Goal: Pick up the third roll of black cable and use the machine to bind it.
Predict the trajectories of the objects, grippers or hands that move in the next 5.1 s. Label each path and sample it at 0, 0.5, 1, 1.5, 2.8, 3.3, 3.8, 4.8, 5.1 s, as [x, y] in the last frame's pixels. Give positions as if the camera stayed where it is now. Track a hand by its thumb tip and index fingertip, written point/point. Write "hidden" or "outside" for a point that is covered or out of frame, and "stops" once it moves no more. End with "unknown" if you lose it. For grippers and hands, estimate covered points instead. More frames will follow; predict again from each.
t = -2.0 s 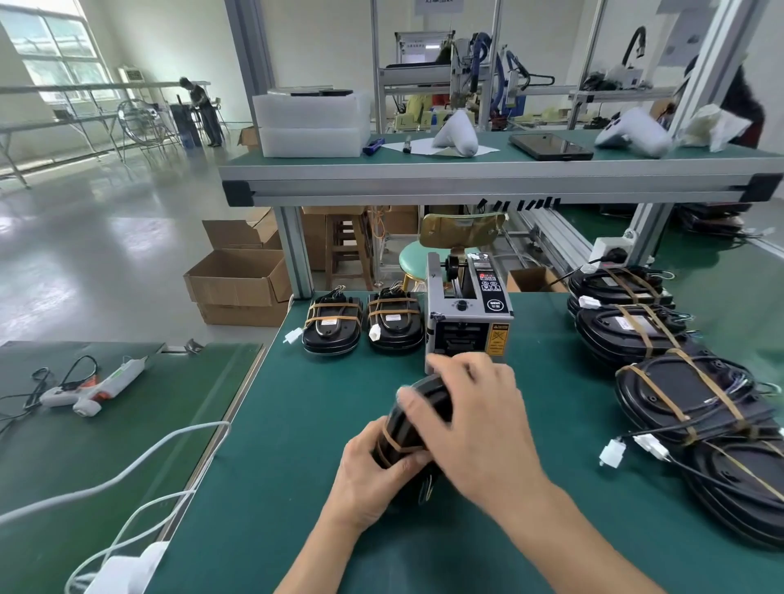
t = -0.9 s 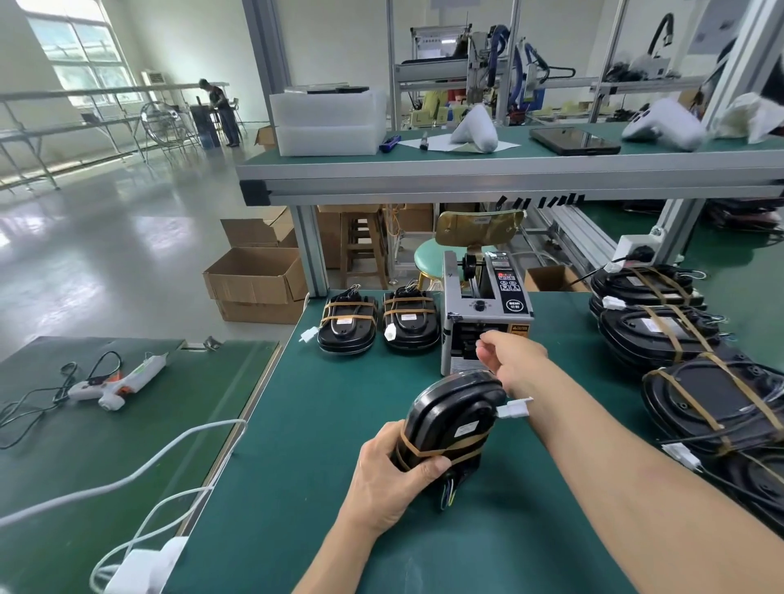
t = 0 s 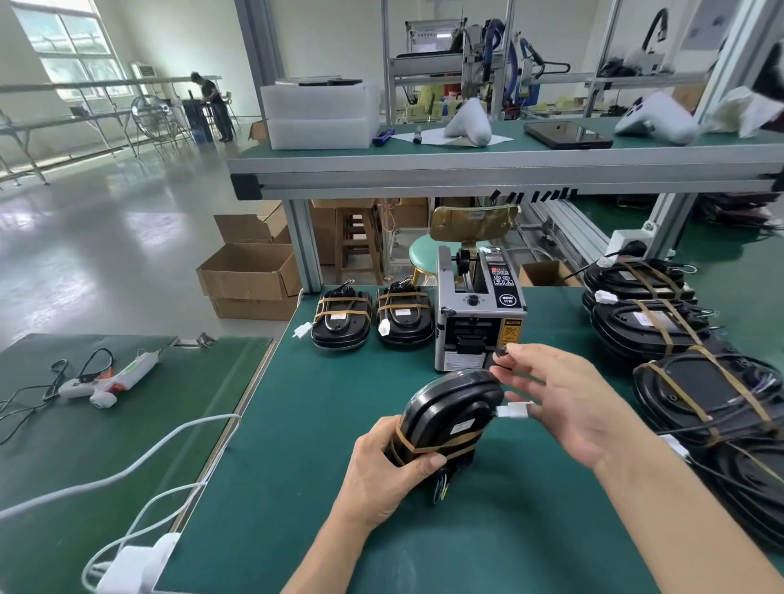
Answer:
black oval cable roll with tan bands and white connector: [446, 426] [445, 425] [445, 425] [444, 426] [445, 426] [445, 426] [444, 430] [428, 425] [428, 425]
left hand: [445, 453]/[429, 426] [446, 453]/[430, 425] [446, 453]/[430, 423] [446, 454]/[429, 424] [447, 456]/[429, 423] [446, 456]/[429, 426] [451, 459]/[432, 431] [436, 441]/[420, 413] [436, 440]/[422, 409]
right hand: [502, 348]/[499, 355] [476, 371]/[479, 381] [480, 371]/[479, 382] [476, 375]/[478, 386] [481, 379]/[489, 390] [473, 368]/[481, 366] [472, 373]/[465, 373] [498, 349]/[490, 349] [482, 338]/[480, 335]

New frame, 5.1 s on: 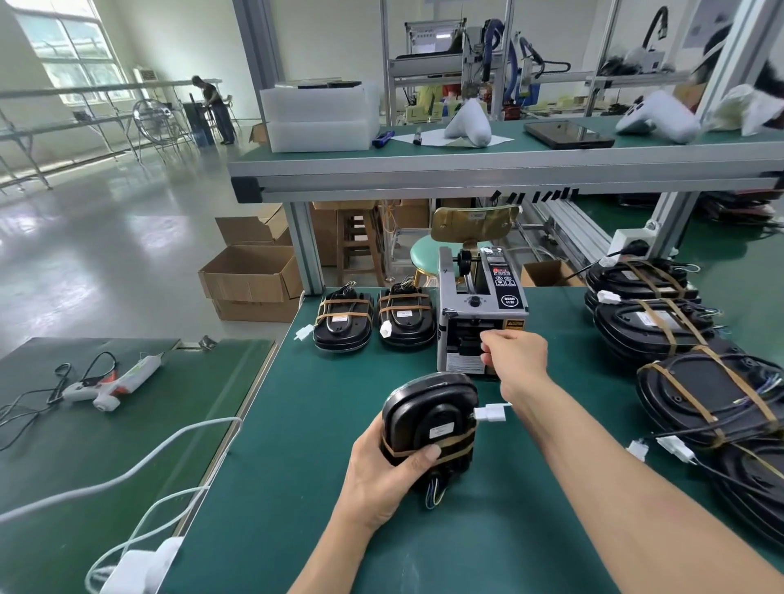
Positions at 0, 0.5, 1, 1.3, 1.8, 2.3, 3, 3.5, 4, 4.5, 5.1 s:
right hand: [484, 339]/[482, 337] [476, 339]/[484, 341] [472, 347]/[473, 353] [462, 393]/[447, 393] [455, 357]/[465, 348] [442, 374]/[451, 366] [448, 396]/[443, 400] [449, 399]/[447, 417] [445, 401]/[447, 418] [443, 401]/[448, 418] [446, 402]/[462, 401]

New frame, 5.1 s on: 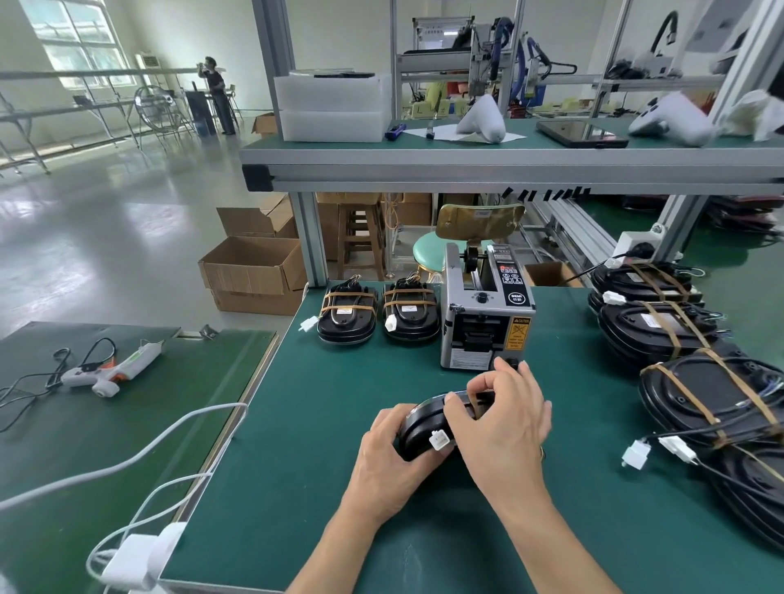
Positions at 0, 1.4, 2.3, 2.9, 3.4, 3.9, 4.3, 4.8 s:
black oval cable roll with tan bands and white connector: [450, 425] [450, 425] [468, 422] stops
right hand: [453, 396]/[469, 395] [466, 381]/[462, 391] [486, 338]/[492, 330] [488, 336]/[496, 334] [478, 333]/[494, 336] [512, 353]/[513, 363] [540, 387]/[539, 389] [530, 391]/[528, 395]

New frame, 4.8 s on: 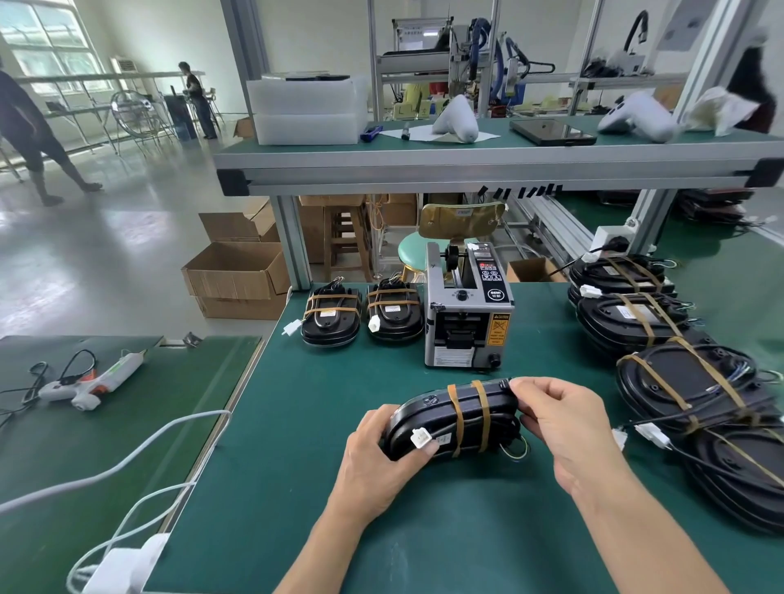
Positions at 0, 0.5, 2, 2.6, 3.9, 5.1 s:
black oval cable roll with tan bands and white connector: [453, 420] [453, 420] [452, 421] [457, 418] [448, 405] [435, 400]
left hand: [433, 443]/[417, 421] [433, 443]/[416, 420] [434, 444]/[417, 421] [442, 451]/[426, 412] [429, 431]/[416, 407] [426, 428]/[411, 409]
right hand: [510, 385]/[508, 389] [511, 380]/[509, 372] [529, 381]/[525, 374] [494, 367]/[493, 383] [478, 337]/[472, 339] [464, 335]/[464, 337]

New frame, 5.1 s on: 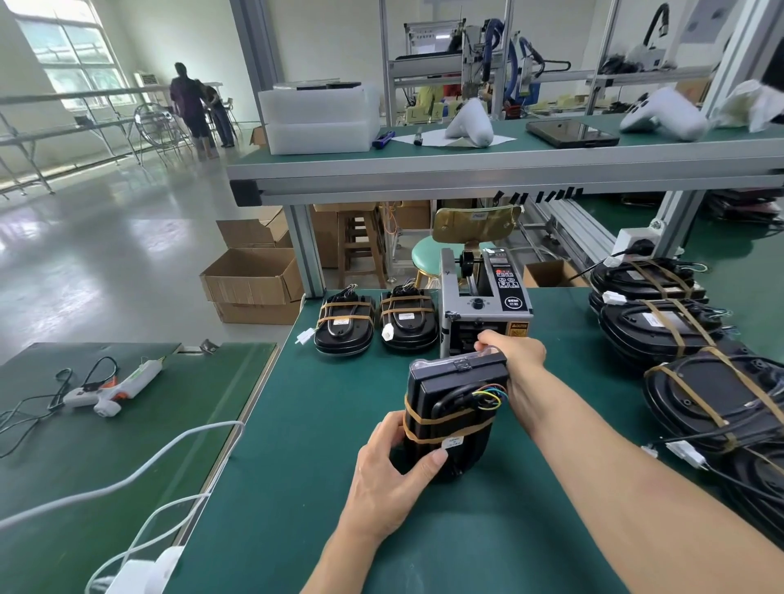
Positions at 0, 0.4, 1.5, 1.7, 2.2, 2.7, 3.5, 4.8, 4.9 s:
right hand: [480, 345]/[480, 347] [481, 349]/[492, 352] [469, 361]/[476, 368] [469, 363]/[476, 369] [470, 366]/[478, 373] [470, 364]/[476, 368] [464, 366]/[472, 370] [463, 358]/[479, 360] [467, 357]/[480, 353]

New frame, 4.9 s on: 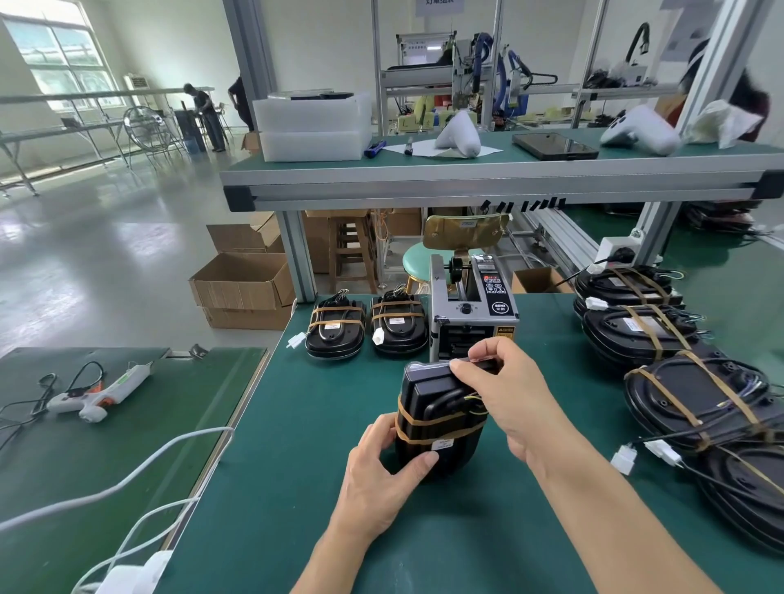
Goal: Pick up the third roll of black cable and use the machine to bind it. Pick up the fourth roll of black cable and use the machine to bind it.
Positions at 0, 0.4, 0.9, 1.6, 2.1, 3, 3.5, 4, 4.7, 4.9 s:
black oval cable roll with tan bands and white connector: [441, 418] [442, 415] [433, 418] [406, 408] [391, 313] [399, 314] stops
left hand: [434, 453]/[420, 427] [431, 449]/[416, 427] [421, 443]/[416, 435] [380, 418]/[395, 410] [367, 307]/[377, 330] [363, 290]/[360, 324] [353, 428]/[367, 419] [351, 441]/[374, 438] stops
right hand: [455, 359]/[468, 356] [478, 358]/[478, 335] [464, 435]/[461, 401] [470, 441]/[460, 392] [451, 452]/[438, 435] [445, 453]/[436, 444] [450, 446]/[438, 451] [565, 460]/[559, 464] [704, 429]/[705, 455] [695, 420]/[696, 448]

